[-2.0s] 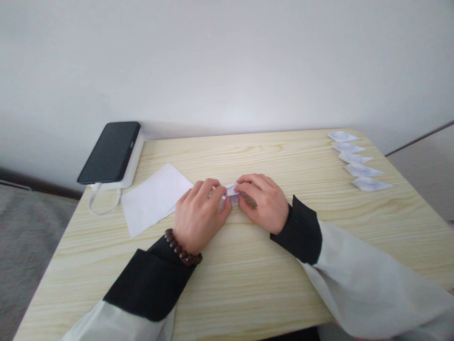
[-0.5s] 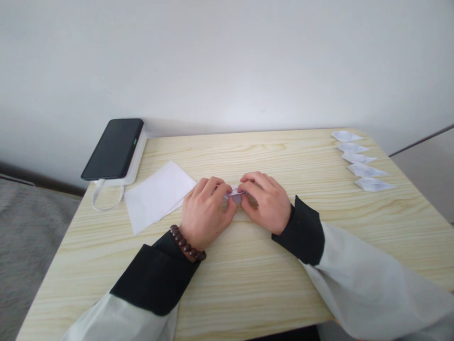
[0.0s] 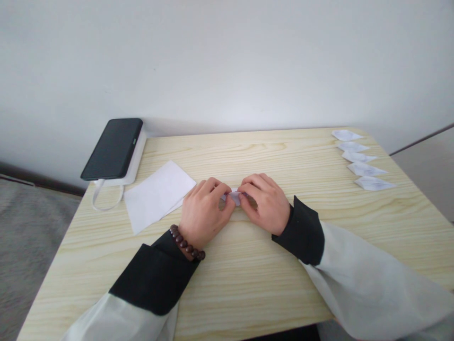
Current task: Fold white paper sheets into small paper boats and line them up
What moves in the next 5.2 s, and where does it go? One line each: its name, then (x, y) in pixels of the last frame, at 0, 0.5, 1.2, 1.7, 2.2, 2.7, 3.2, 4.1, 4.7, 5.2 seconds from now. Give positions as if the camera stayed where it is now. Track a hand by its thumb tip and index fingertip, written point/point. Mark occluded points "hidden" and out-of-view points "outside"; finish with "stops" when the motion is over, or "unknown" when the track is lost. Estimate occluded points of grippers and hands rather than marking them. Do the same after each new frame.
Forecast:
white paper boat: (234, 196) (237, 194) (240, 185) (237, 190) (237, 191) (236, 190) (236, 200) stops
left hand: (228, 196)/(229, 197) (230, 197)/(233, 194) (226, 190)/(227, 188) (234, 200)/(231, 196) (231, 195)/(227, 193) (233, 194)/(226, 187) (239, 202)/(229, 202) (235, 201)/(232, 203) (237, 210)/(238, 199) (235, 203)/(238, 202)
right hand: (241, 196)/(237, 196) (243, 197)/(243, 192) (254, 184)/(252, 183) (251, 192)/(251, 190) (247, 202)/(249, 192) (244, 193)/(248, 192) (241, 199)/(243, 203) (239, 200)/(242, 201) (245, 193)/(249, 194) (241, 204)/(236, 202)

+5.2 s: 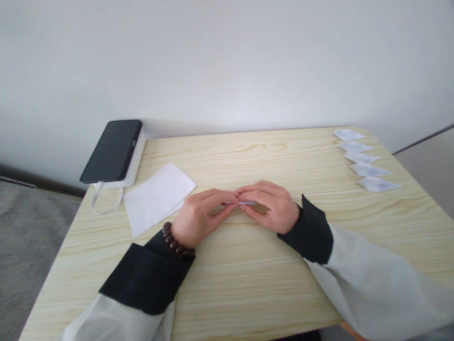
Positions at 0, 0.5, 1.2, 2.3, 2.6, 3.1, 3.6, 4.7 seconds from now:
left hand: (236, 206)/(239, 204) (233, 200)/(232, 202) (238, 209)/(234, 194) (235, 201)/(232, 194) (231, 198)/(231, 197) (228, 201)/(232, 201) (234, 206)/(238, 199) (233, 205)/(233, 203)
right hand: (242, 207)/(237, 204) (241, 202)/(243, 203) (247, 197)/(243, 197) (248, 203)/(242, 196) (251, 201)/(242, 204) (253, 202)/(245, 205) (245, 204)/(244, 204) (244, 202)/(243, 203)

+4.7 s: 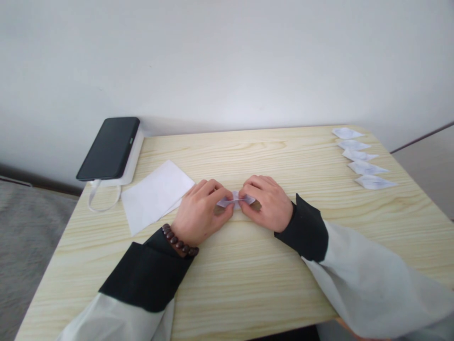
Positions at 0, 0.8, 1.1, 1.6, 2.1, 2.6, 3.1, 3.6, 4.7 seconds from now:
white paper boat: (236, 201) (235, 200) (236, 193) (236, 188) (236, 194) (231, 191) stops
left hand: (231, 203)/(231, 201) (232, 203)/(233, 197) (230, 202)/(228, 188) (219, 191)/(222, 189) (219, 192)/(224, 196) (223, 198)/(229, 187) (225, 197)/(229, 191) (219, 190)/(220, 189) (220, 189)/(221, 188)
right hand: (242, 201)/(241, 201) (240, 202)/(239, 197) (250, 196)/(247, 192) (255, 187)/(251, 185) (251, 190)/(247, 192) (247, 196)/(243, 188) (246, 194)/(243, 189) (256, 183)/(249, 184) (250, 187)/(244, 186)

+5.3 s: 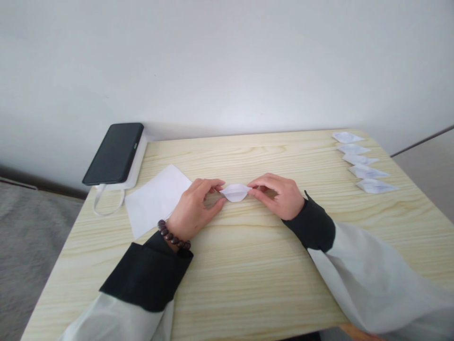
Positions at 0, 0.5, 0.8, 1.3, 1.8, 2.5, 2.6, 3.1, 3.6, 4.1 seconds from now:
white paper boat: (235, 192) (240, 188) (279, 190) (363, 201) (379, 200) (377, 201) (377, 201) (386, 206) stops
white paper sheet: (157, 200) (157, 200) (157, 200) (157, 200) (157, 200) (157, 200) (157, 200) (157, 200) (157, 200) (182, 189)
left hand: (223, 199)/(225, 186) (232, 197)/(230, 185) (247, 212)/(245, 193) (253, 215)/(252, 197) (252, 214)/(252, 198) (252, 214)/(252, 199) (252, 214)/(253, 198) (252, 214)/(252, 198) (234, 201)/(223, 179) (215, 192)/(197, 172)
right hand: (250, 192)/(248, 190) (255, 182)/(252, 184) (296, 186)/(291, 184) (389, 201)/(383, 197) (404, 200)/(399, 196) (401, 200)/(400, 195) (402, 201)/(400, 196) (373, 202)/(374, 196) (291, 206)/(284, 198) (241, 185)/(237, 177)

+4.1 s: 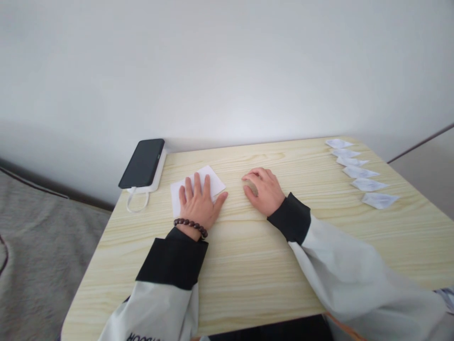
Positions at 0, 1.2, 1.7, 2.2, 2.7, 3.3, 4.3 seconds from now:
white paper sheet: (196, 190) (187, 188) (204, 186) (215, 183) (245, 181) (243, 184) (245, 192)
left hand: (224, 193)/(208, 176) (195, 187)/(197, 187) (204, 194)/(218, 181) (211, 190)/(223, 176) (231, 201)/(237, 168) (237, 187)/(237, 185) (240, 191)/(238, 186)
right hand: (246, 186)/(242, 180) (247, 188)/(244, 181) (248, 187)/(245, 180) (252, 182)/(248, 177) (257, 175)/(259, 163) (254, 183)/(248, 181) (260, 179)/(247, 178)

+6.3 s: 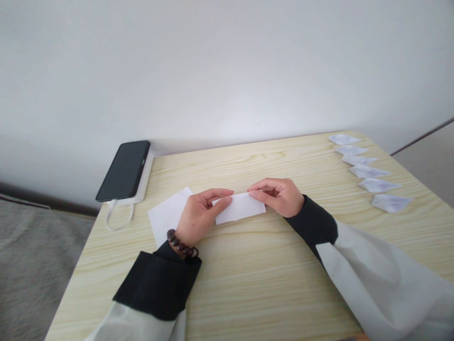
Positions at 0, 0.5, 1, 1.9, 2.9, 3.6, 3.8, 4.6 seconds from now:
white paper sheet: (240, 207) (239, 207) (239, 207) (242, 218) (236, 206) (242, 210) (244, 213) (251, 211)
left hand: (233, 199)/(234, 196) (234, 199)/(231, 198) (232, 198)/(231, 202) (238, 206)/(241, 206) (228, 196)/(228, 199) (240, 208)/(241, 204) (243, 210)/(245, 208) (230, 206)/(234, 208)
right hand: (250, 194)/(248, 195) (250, 195)/(247, 195) (250, 196)/(247, 195) (245, 205)/(246, 208) (265, 192)/(267, 197) (250, 207)/(248, 210) (249, 208)/(248, 213) (267, 200)/(266, 207)

